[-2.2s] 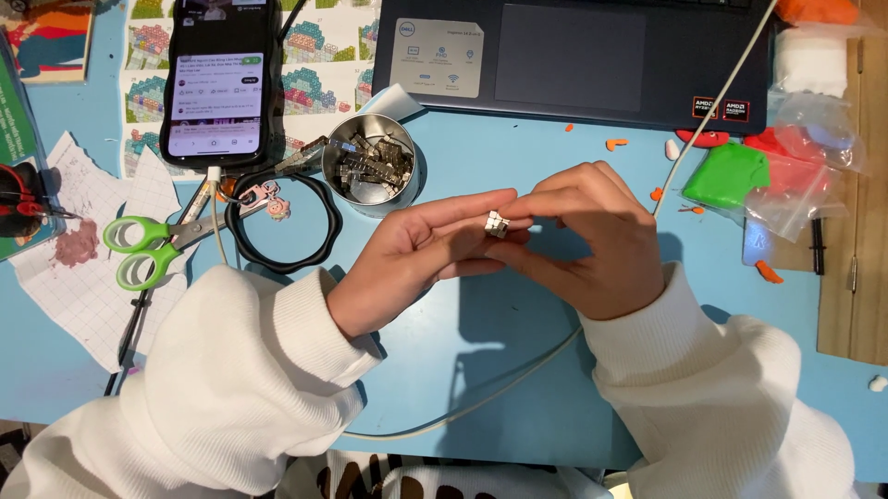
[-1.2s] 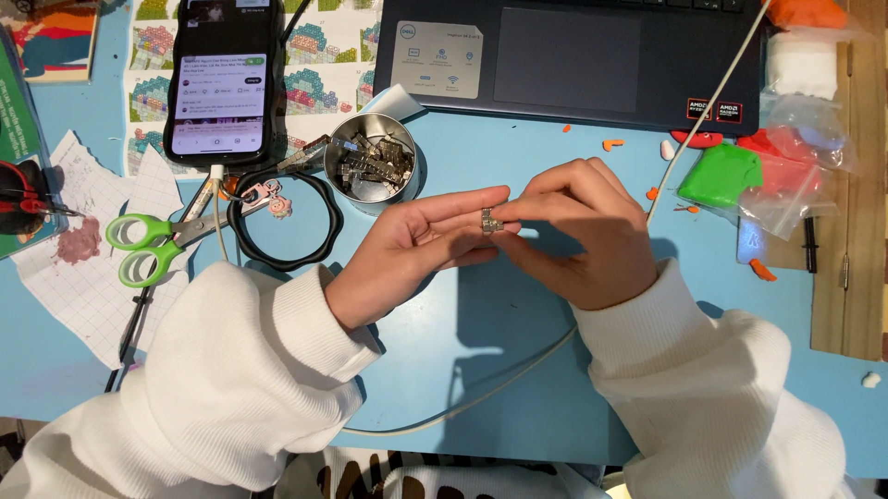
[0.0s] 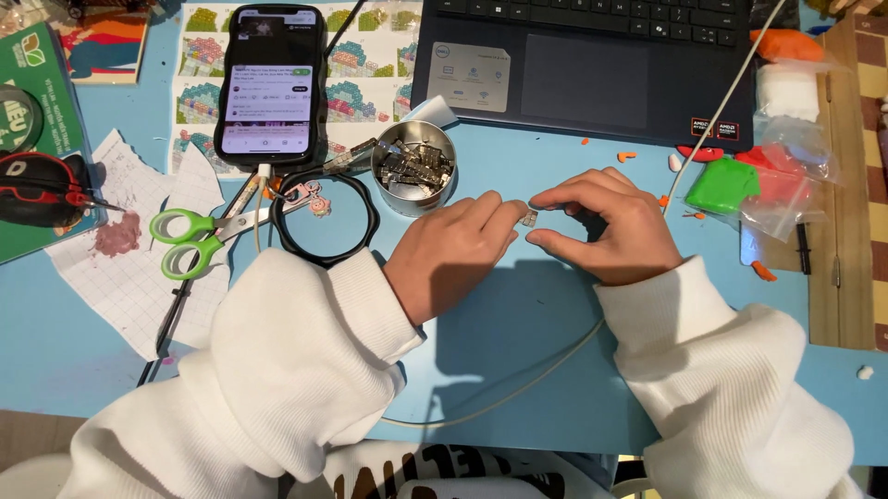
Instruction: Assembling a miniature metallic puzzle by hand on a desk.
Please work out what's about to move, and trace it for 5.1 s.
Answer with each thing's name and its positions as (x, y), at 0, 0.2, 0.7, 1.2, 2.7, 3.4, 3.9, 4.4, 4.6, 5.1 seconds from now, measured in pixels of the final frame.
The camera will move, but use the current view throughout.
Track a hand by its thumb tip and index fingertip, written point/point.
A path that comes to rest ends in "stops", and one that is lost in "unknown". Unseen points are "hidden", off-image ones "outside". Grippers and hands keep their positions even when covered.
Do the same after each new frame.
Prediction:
thin strip of silver magnetic cubes: hidden hidden hidden hidden (341, 214) (299, 246) (561, 174) (539, 185) (563, 194) (549, 187)
left hand: (511, 224)/(507, 221) (469, 238)/(481, 239) (377, 177)/(371, 111) (335, 144)/(343, 123) (329, 132)/(335, 106) (328, 168)/(355, 124) (366, 232)/(404, 197) (536, 476)/(568, 455) (574, 225)/(619, 174) (542, 193)/(571, 169)
right hand: (535, 232)/(537, 202) (555, 258)/(550, 213) (427, 170)/(429, 159) (390, 160)/(400, 150) (366, 156)/(378, 120) (326, 210)/(348, 222) (582, 193)/(583, 184) (563, 195)/(561, 179) (565, 201)/(563, 183) (564, 188)/(565, 187)

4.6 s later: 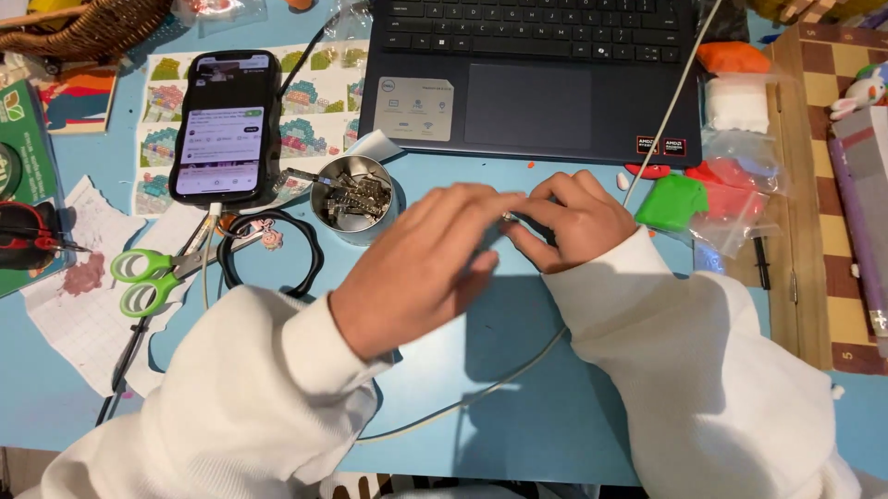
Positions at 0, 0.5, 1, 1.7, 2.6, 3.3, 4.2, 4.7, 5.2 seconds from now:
small block of silver magnetic cubes: (478, 241) (478, 241) (478, 241) (478, 241) (493, 223) (482, 212) (500, 239) (519, 224) (510, 220)
thin strip of silver magnetic cubes: (506, 218) (486, 208) (483, 203) (476, 209) (477, 209) hidden hidden hidden hidden
left hand: (489, 254)/(523, 204) (477, 219)/(502, 195) (469, 218)/(494, 201) (463, 222)/(482, 204) (473, 222)/(472, 213) (468, 214)/(475, 214) (483, 230)/(484, 242) (475, 231)/(471, 230) (459, 226)/(477, 201)
right hand: (509, 224)/(506, 206) (505, 211)/(506, 211) (533, 196)/(526, 192) (516, 206)/(517, 203) (506, 213)/(500, 205) (514, 206)/(503, 202) (479, 240)/(481, 219) (497, 228)/(504, 200) (497, 227)/(496, 187)

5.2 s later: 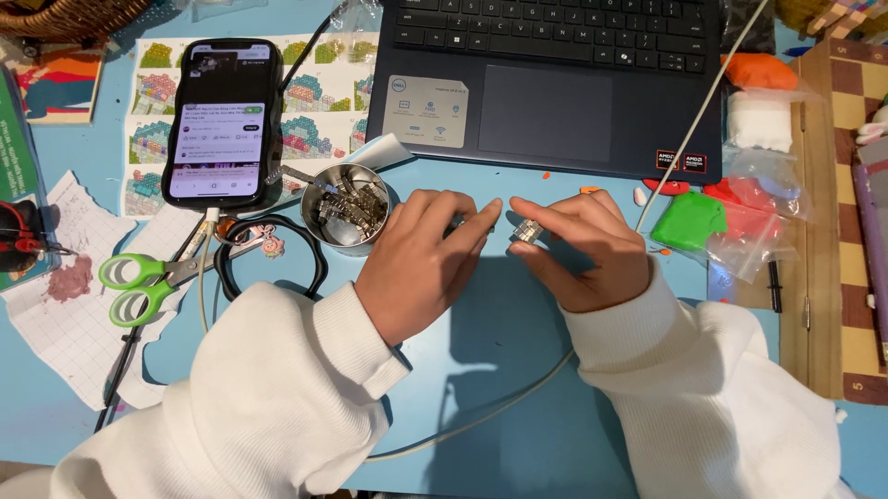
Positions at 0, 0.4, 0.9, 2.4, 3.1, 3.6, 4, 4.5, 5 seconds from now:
small block of silver magnetic cubes: (527, 231) (505, 264) (474, 226) (474, 221) (484, 228) (481, 220) (485, 221) (494, 228) (493, 227)
left hand: (476, 238)/(497, 214) (487, 252)/(517, 270) (470, 237)/(489, 217) (487, 246)/(485, 203) (472, 241)/(497, 218) (480, 238)/(495, 203) (489, 238)/(498, 200) (490, 249)/(506, 211) (492, 250)/(505, 214)
right hand: (516, 242)/(519, 201) (496, 272)/(485, 233) (551, 218)/(541, 199) (503, 237)/(501, 237) (534, 219)/(534, 223) (545, 215)/(540, 224) (543, 221)/(547, 211) (515, 242)/(485, 247) (528, 246)/(493, 238)

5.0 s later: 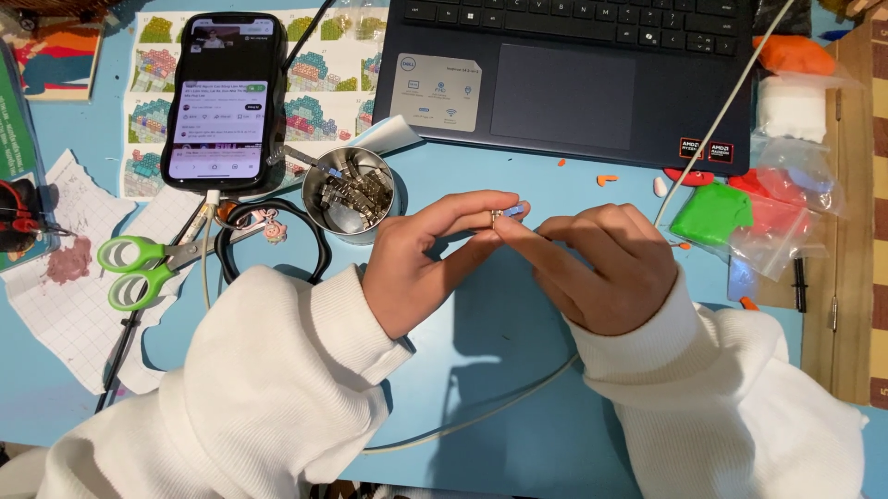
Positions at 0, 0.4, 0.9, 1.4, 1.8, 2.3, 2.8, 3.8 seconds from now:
right hand: (541, 235)/(504, 226) (607, 221)/(568, 207) (541, 224)/(532, 213) (581, 219)/(560, 163) (526, 230)/(551, 189) (541, 218)/(541, 205) (518, 229)/(527, 224) (535, 223)/(537, 222)

